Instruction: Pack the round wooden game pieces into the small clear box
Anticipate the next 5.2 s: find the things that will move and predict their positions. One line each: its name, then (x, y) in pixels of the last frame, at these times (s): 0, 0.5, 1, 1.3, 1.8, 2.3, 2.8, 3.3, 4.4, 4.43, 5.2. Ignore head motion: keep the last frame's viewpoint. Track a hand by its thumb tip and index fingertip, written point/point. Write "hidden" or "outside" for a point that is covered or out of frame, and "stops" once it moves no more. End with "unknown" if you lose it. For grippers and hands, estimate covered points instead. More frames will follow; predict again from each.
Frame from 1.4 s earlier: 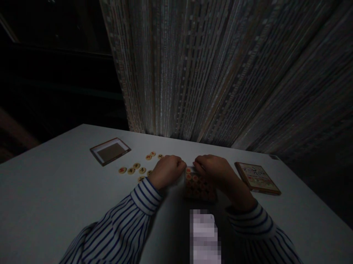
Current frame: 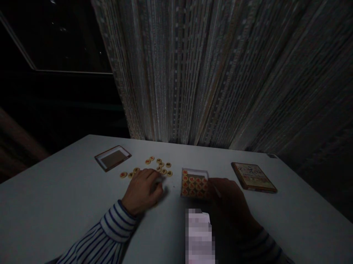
round wooden piece with red character: (148, 161) (148, 161) (148, 161) (148, 161) (148, 161) (148, 161) (147, 162) (147, 154) (162, 150) (162, 151) (179, 159)
left hand: (160, 185)/(160, 179) (159, 189)/(163, 185) (156, 185)/(160, 188) (150, 178)/(154, 179) (144, 150)/(146, 151) (147, 161)/(146, 157) (148, 163)/(146, 164) (148, 155)/(148, 155) (169, 152)/(164, 150) (169, 153)/(165, 150) (179, 155)/(178, 157)
right hand: (211, 186)/(208, 184) (208, 189)/(205, 182) (210, 185)/(208, 179) (204, 173)/(203, 167) (181, 157)/(179, 153) (172, 149)/(171, 144) (174, 153)/(171, 148) (173, 153)/(171, 149) (184, 154)/(181, 149) (185, 154)/(182, 150) (185, 163)/(181, 158)

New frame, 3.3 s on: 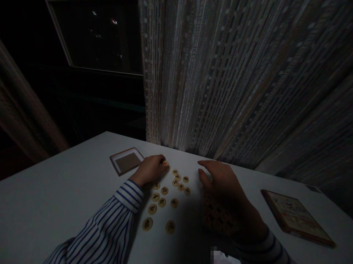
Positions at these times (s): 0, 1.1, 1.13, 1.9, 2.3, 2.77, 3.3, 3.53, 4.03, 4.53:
round wooden piece with red character: (165, 164) (190, 166) (191, 167) (212, 182) (214, 183) (216, 186) (220, 187) (222, 189) (220, 192) (218, 194)
left hand: (167, 165)/(166, 164) (199, 171)/(192, 166) (201, 172)/(193, 166) (214, 178)/(209, 178) (216, 181)/(214, 178) (218, 185)/(214, 181) (212, 187)/(211, 181) (207, 196)/(207, 185) (208, 211)/(210, 196) (207, 216)/(213, 199)
right hand: (201, 171)/(197, 164) (217, 175)/(211, 168) (218, 176)/(212, 169) (219, 189)/(213, 180) (219, 190)/(212, 180) (218, 193)/(212, 182) (223, 193)/(216, 182) (225, 194)/(219, 185) (223, 195)/(219, 191) (221, 195)/(220, 195)

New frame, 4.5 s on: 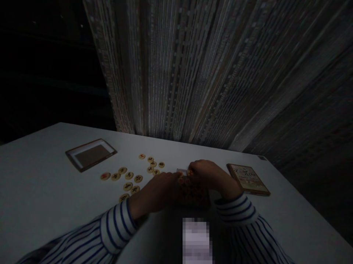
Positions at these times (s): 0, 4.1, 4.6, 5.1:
left hand: (179, 193)/(185, 178) (184, 195)/(186, 185) stops

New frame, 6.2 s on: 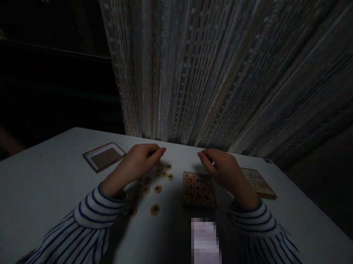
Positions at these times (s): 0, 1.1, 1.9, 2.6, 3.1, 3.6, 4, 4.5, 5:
round wooden piece with red character: (151, 159) (151, 159) (151, 160) (151, 160) (154, 152) (163, 152) (167, 153) (170, 156) (175, 162)
left hand: (166, 150)/(160, 161) (143, 146)/(143, 145) (151, 159)/(150, 156) (152, 160)/(150, 161) (155, 154)/(155, 150) (168, 155)/(164, 151) (172, 157)/(169, 151) (175, 156)/(171, 156) (179, 159)/(175, 160)
right hand: (200, 155)/(200, 160) (194, 149)/(190, 148) (186, 156)/(183, 152) (180, 168)/(177, 165) (180, 169)/(176, 165) (182, 168)/(178, 163) (186, 166)/(181, 159) stops

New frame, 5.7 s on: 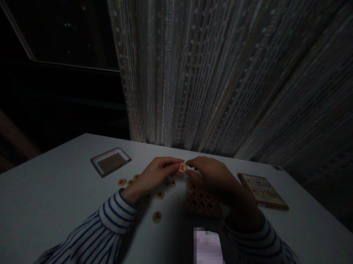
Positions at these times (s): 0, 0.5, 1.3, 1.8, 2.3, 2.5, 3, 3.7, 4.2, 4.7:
round wooden piece with red character: (183, 167) (188, 169) (196, 177) (208, 174) (212, 174) (214, 176) (213, 181) (210, 183) hidden hidden
left hand: (183, 166)/(185, 165) (187, 169)/(187, 165) (197, 179)/(196, 175) (194, 183)/(194, 176) (190, 195)/(192, 183) (189, 200)/(192, 184) (187, 205)/(191, 187) (190, 205)/(192, 189) stops
right hand: (187, 171)/(186, 166) (192, 174)/(188, 166) (199, 182)/(194, 174) (211, 179)/(206, 171) (216, 178)/(210, 170) (216, 178)/(212, 174) (213, 182)/(213, 182) (213, 184)/(213, 186) stops

